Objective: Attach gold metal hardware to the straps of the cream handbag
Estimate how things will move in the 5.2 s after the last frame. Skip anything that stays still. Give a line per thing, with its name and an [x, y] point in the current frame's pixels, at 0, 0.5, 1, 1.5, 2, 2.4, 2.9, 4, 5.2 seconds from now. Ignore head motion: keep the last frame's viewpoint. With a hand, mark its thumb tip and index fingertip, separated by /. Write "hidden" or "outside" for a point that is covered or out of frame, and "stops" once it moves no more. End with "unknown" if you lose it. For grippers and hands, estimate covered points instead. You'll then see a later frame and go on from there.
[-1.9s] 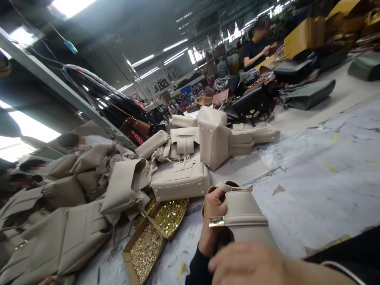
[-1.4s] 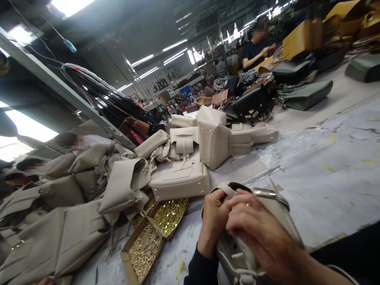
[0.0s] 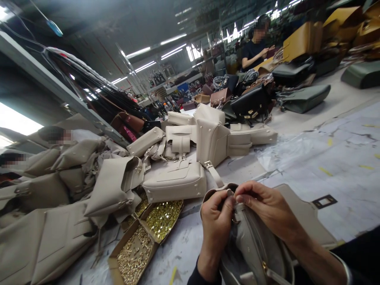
left hand: [233, 198]/[235, 196] [234, 199]/[238, 196] [236, 201]/[240, 198] [236, 201]/[242, 196] [240, 204]/[247, 201] [233, 206]/[239, 200] [217, 204]/[225, 190] [228, 194]/[228, 200] [232, 188]/[230, 198]
right hand: [238, 196]/[236, 197] [239, 194]/[239, 198] [238, 196]/[240, 199] [238, 195]/[239, 197] [240, 196]/[244, 193] [244, 198]/[243, 201] [237, 211]/[237, 219] [239, 203]/[237, 207] [241, 196]/[236, 196]

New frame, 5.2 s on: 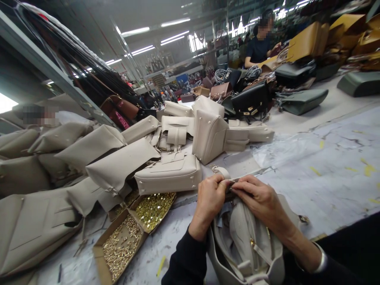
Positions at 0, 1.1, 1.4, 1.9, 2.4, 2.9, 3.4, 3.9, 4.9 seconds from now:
left hand: [227, 181]/[225, 191] [233, 181]/[235, 189] [235, 181]/[235, 189] [235, 181]/[234, 191] [235, 182]/[235, 191] [237, 182]/[235, 190] [235, 190]/[242, 183] [233, 184]/[237, 182] [232, 182]/[237, 180]
right hand: [236, 189]/[231, 190] [241, 190]/[238, 189] [243, 189]/[239, 189] [242, 188]/[240, 189] [241, 187]/[245, 188] [244, 185]/[247, 186] [247, 185]/[246, 185] [245, 185]/[243, 181] [239, 178]/[236, 179]

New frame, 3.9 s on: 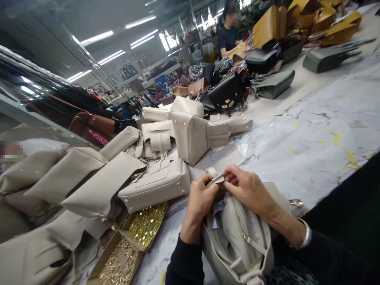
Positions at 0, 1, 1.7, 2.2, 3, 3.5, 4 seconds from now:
left hand: [217, 183]/[221, 180] [215, 182]/[220, 179] [217, 181]/[221, 181] [216, 182]/[221, 179] [216, 181]/[216, 179] [218, 181]/[213, 174] [218, 186]/[214, 176]
right hand: [228, 182]/[225, 179] [222, 176]/[219, 178] [223, 179]/[221, 179] [224, 180]/[224, 177] [218, 180]/[223, 180] [218, 184]/[217, 181] [219, 185]/[222, 182]

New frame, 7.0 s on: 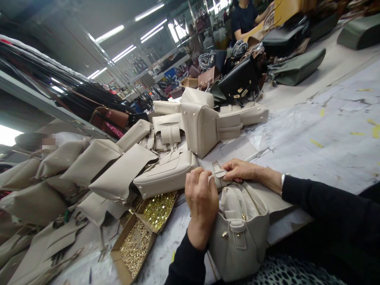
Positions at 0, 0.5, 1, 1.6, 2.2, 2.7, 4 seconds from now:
cream leather handbag with buckle strap: [239, 225] [237, 223] [236, 222] [238, 222] [236, 223] [236, 221] [230, 218]
left hand: [213, 178]/[214, 175] [218, 185]/[217, 180] [215, 183]/[213, 176] [217, 171]/[216, 181] [218, 179]/[218, 179] [220, 177]/[215, 182] [215, 179]/[212, 183]
right hand: [225, 180]/[227, 179] [223, 182]/[226, 180] [222, 181]/[224, 180] [223, 182]/[226, 181] [221, 180]/[225, 179] [222, 183]/[227, 180] [217, 183]/[228, 180]

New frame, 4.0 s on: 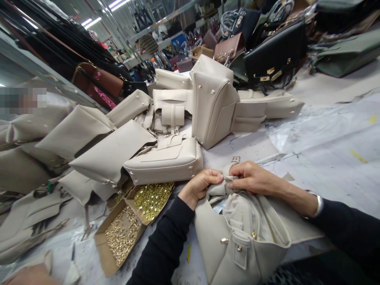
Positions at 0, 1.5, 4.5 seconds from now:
cream leather handbag with buckle strap: [240, 234] [258, 252] [241, 239]
left hand: [227, 182]/[220, 183] [227, 199]/[230, 195] [231, 203]/[232, 200]
right hand: [228, 186]/[240, 184] [248, 207]/[233, 210] [156, 193]/[170, 180]

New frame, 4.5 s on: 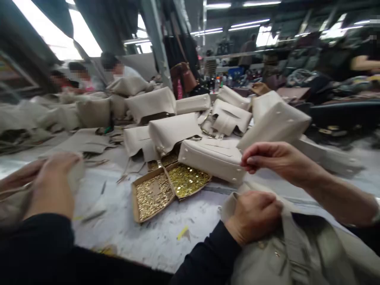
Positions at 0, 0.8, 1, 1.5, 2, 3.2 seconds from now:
cream leather handbag with buckle strap: [285, 249] [334, 267] [332, 266] [333, 266] [331, 269] [332, 274]
left hand: [282, 212]/[281, 211] [279, 211]/[291, 211] [277, 210]/[290, 211] [279, 211]/[292, 211] [277, 213]/[291, 213] [279, 213]/[291, 214]
right hand: [253, 162]/[250, 162] [291, 198]/[285, 201] [290, 199]/[283, 202] [290, 200]/[285, 207] [290, 205]/[282, 209] [280, 206]/[289, 214]

